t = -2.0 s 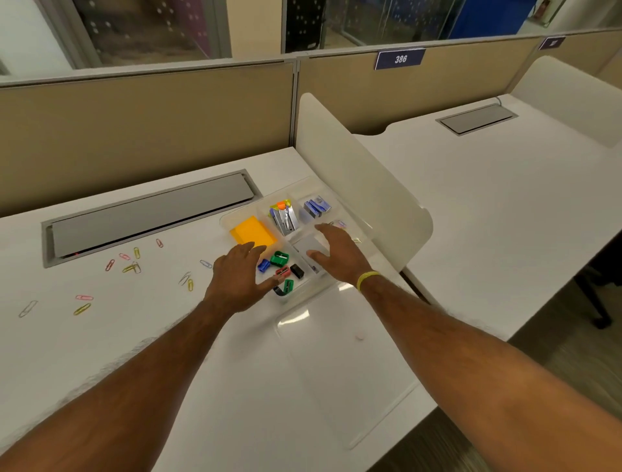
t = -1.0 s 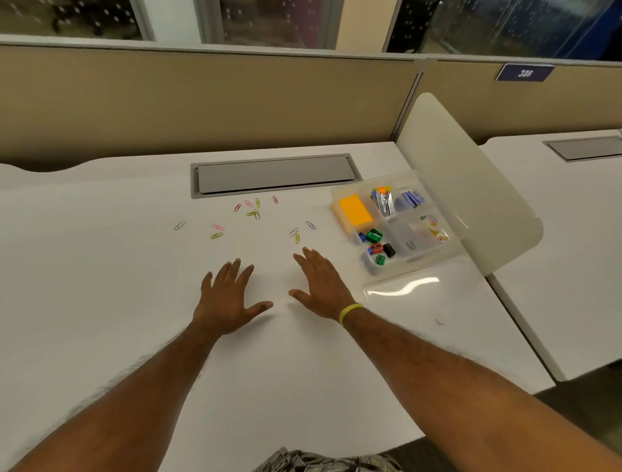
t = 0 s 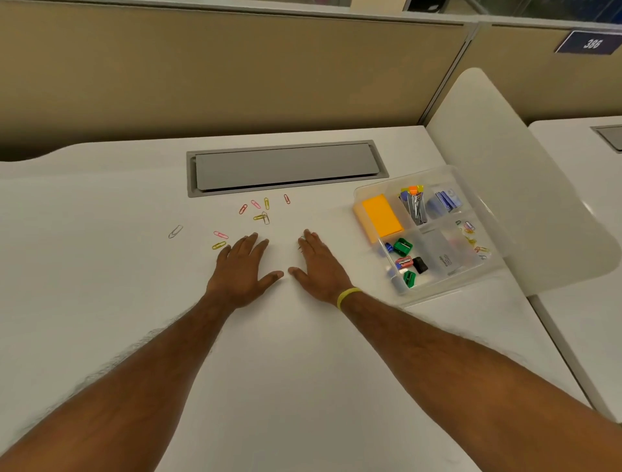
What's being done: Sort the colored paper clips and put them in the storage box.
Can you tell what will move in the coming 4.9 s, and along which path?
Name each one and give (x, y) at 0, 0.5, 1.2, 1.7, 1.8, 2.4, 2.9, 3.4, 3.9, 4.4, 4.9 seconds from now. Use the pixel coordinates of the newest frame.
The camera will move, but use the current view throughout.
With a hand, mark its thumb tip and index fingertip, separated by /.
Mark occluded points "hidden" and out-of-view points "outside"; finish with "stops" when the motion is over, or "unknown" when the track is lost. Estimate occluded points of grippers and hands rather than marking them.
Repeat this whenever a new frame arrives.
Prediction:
small bunch of blue, white and yellow paper clips: (309, 243) (301, 246) (305, 246) (322, 238) (335, 237) (478, 230) (489, 237) hidden hidden hidden hidden
left hand: (280, 268)/(264, 237) (289, 251)/(282, 233) (302, 245)/(296, 248) (326, 238)/(323, 240) (338, 236)/(333, 237) (443, 229)/(442, 226) (484, 229)/(485, 226) (450, 240)/(437, 221) (334, 276)/(314, 241) (247, 287)/(226, 255) (234, 250)/(214, 220)
right hand: (291, 267)/(303, 235) (304, 253)/(314, 242) (312, 243)/(312, 241) (328, 232)/(325, 230) (340, 231)/(337, 229) (479, 234)/(477, 230) (507, 248)/(497, 239) (445, 240)/(450, 223) (351, 269)/(357, 232) (283, 289)/(288, 251) (265, 237)/(284, 205)

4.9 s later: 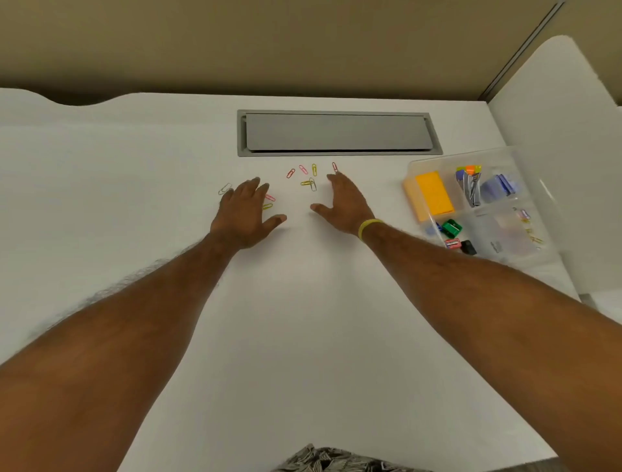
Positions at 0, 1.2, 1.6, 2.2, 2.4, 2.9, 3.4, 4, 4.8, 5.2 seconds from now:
bunch of red, pink and yellow paper clips: (309, 175) (303, 187) (308, 187) (310, 187) (311, 190) (329, 189) (413, 210) (546, 226) hidden hidden
left hand: (283, 213)/(264, 181) (284, 189)/(286, 171) (309, 189)/(305, 179) (308, 187)/(304, 187) (307, 190)/(306, 191) (326, 185)/(328, 186) (397, 201)/(395, 195) (463, 226)/(463, 215) (398, 241)/(387, 206) (336, 243)/(321, 205)
right hand: (313, 204)/(334, 173) (317, 191)/(307, 176) (311, 196)/(312, 184) (314, 191)/(316, 191) (314, 194)/(317, 194) (332, 198)/(335, 197) (421, 221)/(425, 222) (551, 234)/(554, 236) (449, 233)/(466, 198) (359, 231)/(368, 191)

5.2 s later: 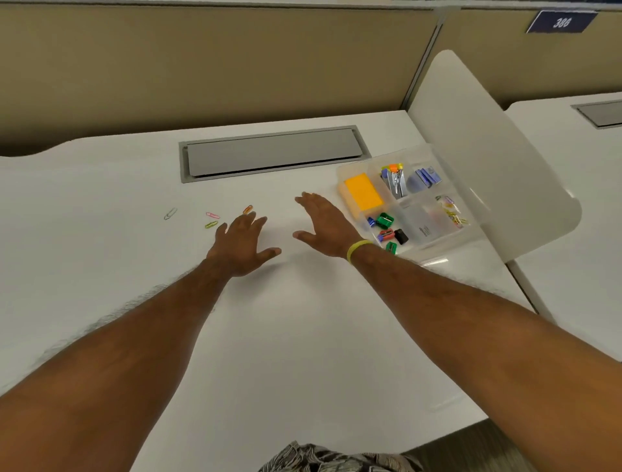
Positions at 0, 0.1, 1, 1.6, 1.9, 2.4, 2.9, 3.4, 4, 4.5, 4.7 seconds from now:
yellow paper clip: (211, 224) (211, 224) (211, 224) (213, 224) (205, 222) (192, 219) hidden hidden hidden hidden hidden
silver paper clip: (170, 213) (170, 213) (170, 213) (170, 213) (170, 213) (170, 213) (170, 213) (172, 211) (175, 210) (213, 220) (229, 224)
orange-yellow paper clip: (248, 209) (248, 209) (248, 209) (248, 209) (248, 209) (241, 214) (223, 201) hidden hidden hidden hidden
left hand: (276, 247)/(260, 216) (262, 247)/(246, 217) (202, 224)/(197, 211) (211, 223)/(207, 226) (210, 222)/(207, 226) (184, 214)/(189, 217) (159, 213)/(167, 207) (168, 209)/(166, 218) (170, 210)/(165, 222) (202, 214)/(205, 204) (227, 216)/(238, 211)
right hand: (294, 232)/(298, 197) (282, 235)/(285, 202) (247, 212)/(254, 213) (254, 203)/(254, 204) (265, 201)/(258, 200) (245, 216)/(253, 214) (236, 205)/(229, 202) (219, 201)/(216, 200) (214, 219)/(223, 220) (222, 202)/(226, 203) (247, 209)/(245, 209)

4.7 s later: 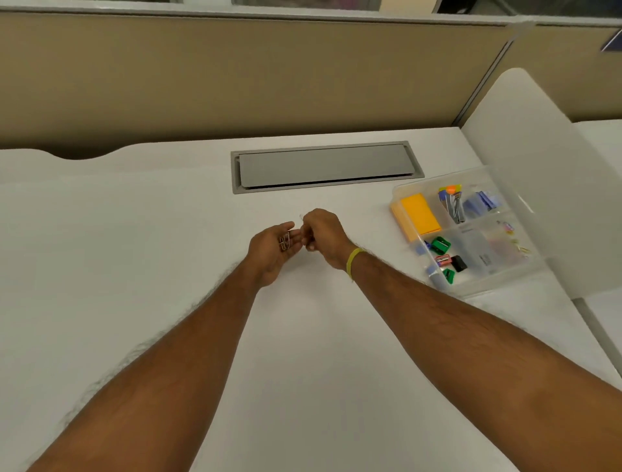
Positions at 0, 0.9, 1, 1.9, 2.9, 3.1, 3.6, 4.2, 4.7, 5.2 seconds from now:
pink paper clip: hidden (413, 248) (426, 246) hidden hidden hidden hidden hidden hidden hidden
yellow paper clip: hidden (415, 261) (429, 259) hidden hidden hidden hidden hidden hidden hidden
silver paper clip: (285, 240) (417, 264) (431, 262) hidden hidden hidden hidden hidden hidden hidden
orange-yellow paper clip: hidden (419, 263) (432, 261) hidden hidden hidden hidden hidden hidden hidden
left hand: (285, 233)/(296, 228) (409, 238)/(429, 247) (422, 237)/(441, 245) (563, 199)/(535, 218) (439, 216)/(430, 231) (427, 230)/(415, 243) (423, 235)/(410, 248) (424, 228)/(411, 243) (423, 228)/(410, 244) (419, 228)/(406, 244)
right hand: (307, 228)/(307, 229) (460, 237)/(433, 230) (478, 232)/(448, 228) (571, 222)/(548, 215) (488, 248)/(482, 243) (470, 245)/(461, 238) (453, 253)/(454, 244) (451, 250)/(447, 242) (447, 250)/(451, 244) (448, 251)/(454, 240)

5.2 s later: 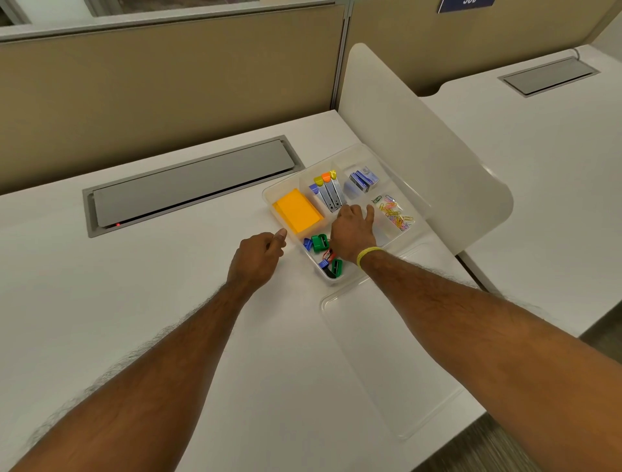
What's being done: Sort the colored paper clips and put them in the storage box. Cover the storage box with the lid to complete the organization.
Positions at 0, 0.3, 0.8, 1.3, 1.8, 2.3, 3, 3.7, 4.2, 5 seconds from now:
clear plastic lid: (398, 339) (398, 339) (398, 339) (398, 339) (398, 339) (398, 339) (405, 342) (363, 357) (368, 309) (343, 205)
left hand: (282, 229)/(283, 245) (285, 228)/(283, 244) (297, 223)/(290, 230) (315, 225)/(307, 229) (352, 267)/(332, 234) (374, 349)/(339, 291) (376, 365)/(337, 328) (277, 355)/(266, 330) (280, 316)/(285, 320) (323, 231)/(288, 232)
right hand: (334, 239)/(339, 226) (332, 239)/(338, 228) (368, 203)/(370, 209) (413, 192)/(413, 183) (394, 249)/(407, 212) (410, 314)/(425, 263) (441, 317)/(465, 292) (459, 326)/(447, 319) (436, 288)/(440, 259) (413, 184)/(416, 176)

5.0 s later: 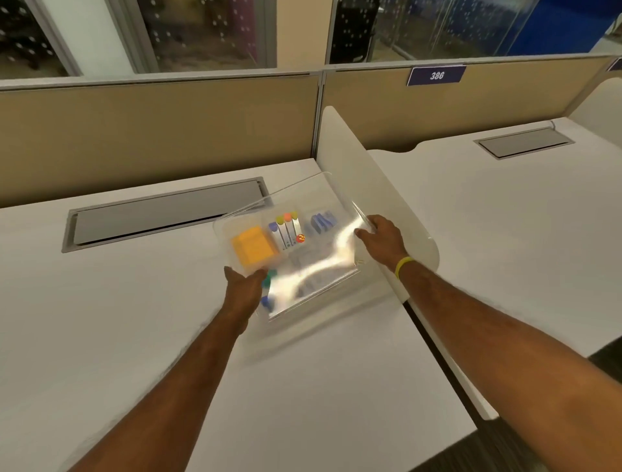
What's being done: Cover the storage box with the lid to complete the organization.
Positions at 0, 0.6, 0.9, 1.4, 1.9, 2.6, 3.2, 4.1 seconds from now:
left hand: (263, 265)/(234, 264) (268, 272)/(241, 259) (267, 272)/(234, 255) (275, 271)/(240, 250) (274, 271)/(240, 247) (276, 233)/(241, 211) (262, 228)/(236, 211) (241, 268)/(236, 258)
right hand: (357, 230)/(363, 222) (349, 237)/(359, 231) (348, 237)/(355, 221) (344, 245)/(350, 225) (337, 254)/(348, 232) (313, 217)/(327, 195) (311, 220)/(323, 197) (338, 244)/(356, 222)

